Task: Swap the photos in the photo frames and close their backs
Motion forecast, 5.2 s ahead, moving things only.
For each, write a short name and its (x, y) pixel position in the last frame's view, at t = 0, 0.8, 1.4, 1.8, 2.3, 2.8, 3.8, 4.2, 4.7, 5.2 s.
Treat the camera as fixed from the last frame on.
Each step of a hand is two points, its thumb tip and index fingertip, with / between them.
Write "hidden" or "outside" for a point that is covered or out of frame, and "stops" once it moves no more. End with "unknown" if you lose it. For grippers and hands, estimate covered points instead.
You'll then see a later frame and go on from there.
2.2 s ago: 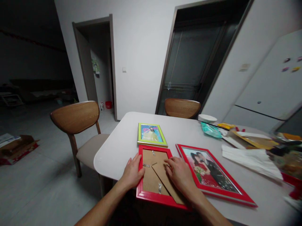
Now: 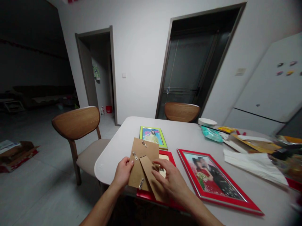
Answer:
brown backing board with stand: (145, 167) (127, 169) (119, 169) (119, 169) (119, 169) (119, 169) (119, 169) (119, 169) (119, 169) (123, 167)
purple wedding photo: hidden hidden (143, 164) (142, 171) (142, 171) hidden hidden hidden hidden hidden
beige printed paper insert: (164, 163) (165, 174) (146, 172) (148, 170) (151, 167) (153, 165) (161, 174) (160, 176) (158, 171) (161, 174)
left hand: (133, 160)/(134, 164) (130, 170)/(128, 158) (138, 171)/(140, 155) (131, 183)/(128, 170) (143, 197)/(143, 173) (147, 169)/(149, 160) (160, 207)/(160, 184) (161, 214)/(161, 186) (138, 203)/(141, 177) (115, 184)/(117, 171)
right hand: (156, 170)/(154, 162) (181, 168)/(182, 157) (180, 170)/(180, 160) (180, 175)/(179, 167) (151, 172)/(148, 165) (162, 162)/(159, 158) (170, 164)/(167, 164) (168, 167)/(168, 165) (156, 177)/(152, 173) (127, 186)/(127, 170)

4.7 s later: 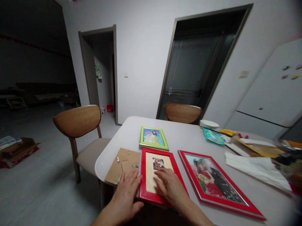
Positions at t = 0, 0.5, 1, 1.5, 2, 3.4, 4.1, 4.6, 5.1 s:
red photo frame: (162, 174) (162, 174) (162, 174) (162, 175) (162, 176) (160, 175) (160, 177) (160, 170) (184, 156)
brown backing board with stand: (124, 166) (124, 167) (162, 175) (161, 173) (160, 176) (160, 176) (160, 176) (161, 169) hidden
left hand: (139, 203)/(142, 177) (115, 184)/(118, 171) (158, 199)/(156, 182) (162, 208)/(158, 187) (160, 208)/(156, 188) (158, 209)/(155, 187) (157, 212)/(155, 188) (159, 196)/(158, 187) (191, 174)/(180, 161)
right hand: (157, 178)/(153, 174) (128, 186)/(128, 170) (176, 192)/(169, 180) (171, 186)/(167, 181) (174, 174)/(171, 175) (149, 173)/(148, 172) (156, 153)/(157, 156) (193, 164)/(187, 160) (198, 175)/(193, 166)

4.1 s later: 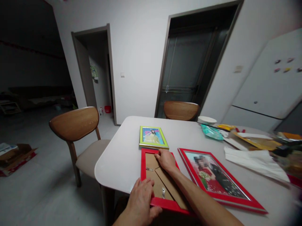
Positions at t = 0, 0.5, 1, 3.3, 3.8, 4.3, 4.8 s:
red photo frame: (162, 178) (158, 169) (179, 153) (215, 171) stops
brown backing board with stand: (160, 178) (163, 169) hidden hidden hidden hidden hidden
purple wedding photo: hidden hidden (179, 151) (215, 170) stops
lime green photo frame: (153, 136) (153, 136) (153, 136) hidden hidden hidden (170, 178)
left hand: (161, 214)/(157, 188) (162, 197)/(161, 187) (194, 173)/(182, 161) unknown
right hand: (157, 153)/(158, 156) (194, 162)/(188, 158) (200, 173)/(195, 164) unknown

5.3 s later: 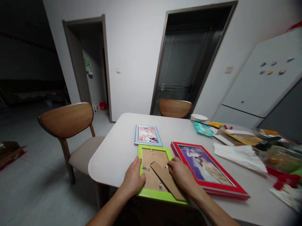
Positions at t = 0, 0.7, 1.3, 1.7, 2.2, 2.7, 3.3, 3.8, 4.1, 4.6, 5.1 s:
lime green photo frame: (158, 172) (157, 171) (157, 173) (159, 173) (159, 173) (160, 172) (163, 180) (160, 176) (159, 176) (159, 175) (161, 171)
brown backing board with stand: (158, 171) (158, 171) (158, 171) (158, 171) (158, 171) (158, 171) (148, 164) (120, 169) (116, 170) stops
beige printed paper insert: hidden hidden hidden hidden hidden hidden hidden (157, 173) (157, 173) (159, 173) (156, 163)
left hand: (142, 174)/(141, 159) (142, 174)/(140, 159) (141, 175)/(141, 160) (141, 175)/(140, 159) (141, 175)/(141, 159) (142, 175)/(141, 159) (135, 157)/(137, 158) (112, 162)/(111, 155) (148, 186)/(143, 164) (161, 209)/(155, 177) (166, 188)/(163, 162)
right hand: (170, 166)/(168, 168) (146, 165)/(145, 168) (160, 186)/(157, 188) (156, 164)/(154, 165) (153, 153)/(151, 153) (159, 173)/(158, 164) (156, 164)/(154, 157) (168, 172)/(165, 163) (168, 170)/(167, 161) (174, 171)/(173, 156) (171, 160)/(172, 146)

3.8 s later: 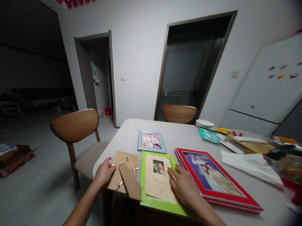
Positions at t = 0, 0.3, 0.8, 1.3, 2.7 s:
beige printed paper insert: (160, 179) (160, 179) (162, 179) (158, 168) (124, 180)
left hand: (116, 166)/(115, 159) (150, 191)/(146, 169) (163, 215)/(157, 183) (168, 193)/(165, 167) (142, 189)/(148, 169)
right hand: (171, 178)/(168, 168) (171, 176)/(170, 167) (177, 178)/(176, 162) (172, 165)/(175, 151) (148, 164)/(144, 160)

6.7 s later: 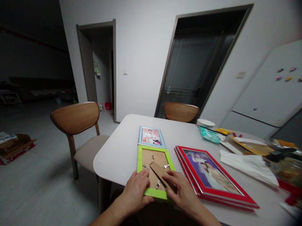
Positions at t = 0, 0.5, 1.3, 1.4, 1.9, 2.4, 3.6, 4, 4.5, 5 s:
left hand: (153, 204)/(151, 187) (152, 198)/(150, 186) (152, 198)/(150, 187) (152, 198)/(150, 187) (151, 198)/(149, 186) (151, 197)/(150, 186) (150, 197)/(148, 185) (150, 195)/(147, 185) (150, 197)/(148, 185) (150, 199)/(149, 186)
right hand: (169, 187)/(163, 177) (167, 167)/(165, 166) (160, 184)/(154, 183) (159, 187)/(153, 185) (155, 175)/(150, 172) (145, 167)/(144, 170) (151, 160)/(150, 162) (156, 153)/(156, 151) (152, 150)/(153, 152) (154, 149)/(154, 151)

